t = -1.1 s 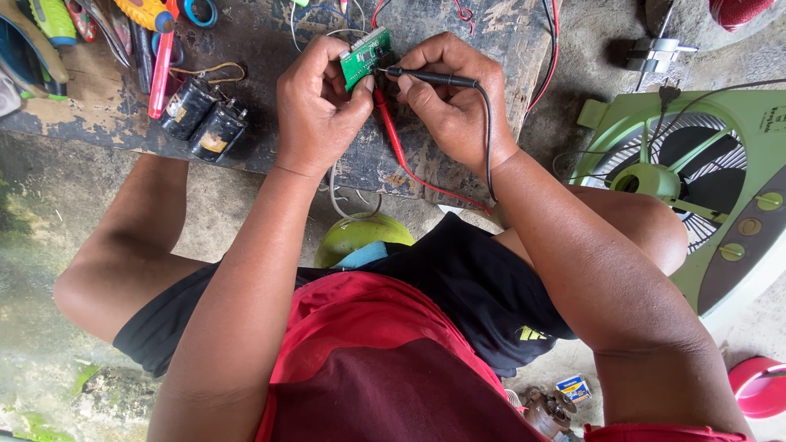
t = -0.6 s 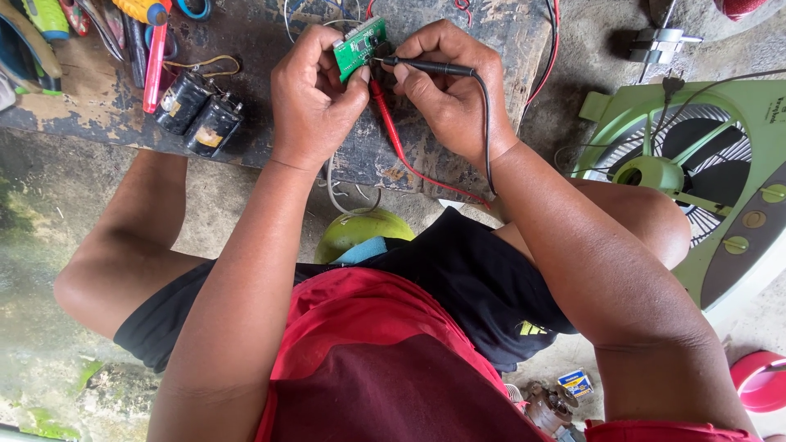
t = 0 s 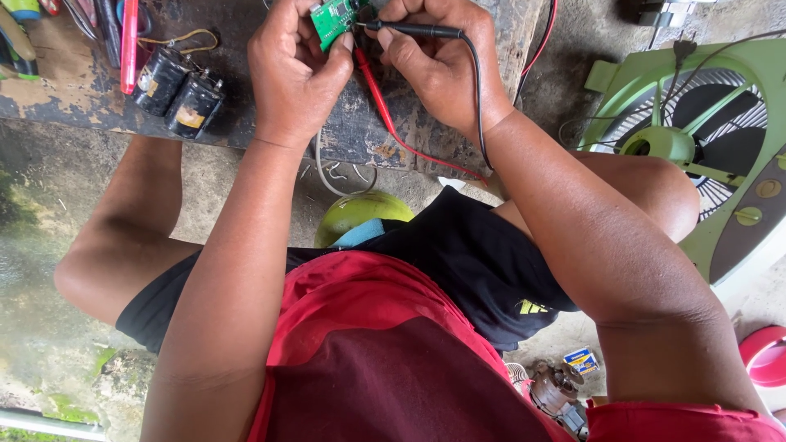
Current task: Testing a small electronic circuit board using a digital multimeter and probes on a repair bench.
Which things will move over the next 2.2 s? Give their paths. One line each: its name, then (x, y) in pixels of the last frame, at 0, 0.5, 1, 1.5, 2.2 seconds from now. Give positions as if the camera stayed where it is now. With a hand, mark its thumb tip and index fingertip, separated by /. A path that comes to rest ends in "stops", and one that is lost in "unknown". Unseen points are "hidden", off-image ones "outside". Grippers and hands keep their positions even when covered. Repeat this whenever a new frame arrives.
small green circuit board: (335, 17) (334, 29) (330, 33) (333, 21) (337, 10)
black multimeter probe: (421, 29) (426, 29) (425, 28) (424, 26) (400, 73)
left hand: (345, 39)/(333, 24) (347, 35)/(325, 51) (347, 31)/(319, 55) (346, 33)/(323, 40) (340, 44)/(321, 30)
right hand: (381, 29)/(384, 30) (384, 27)/(387, 28) (386, 22)/(396, 37) (386, 26)/(387, 25) (360, 83)/(359, 61)

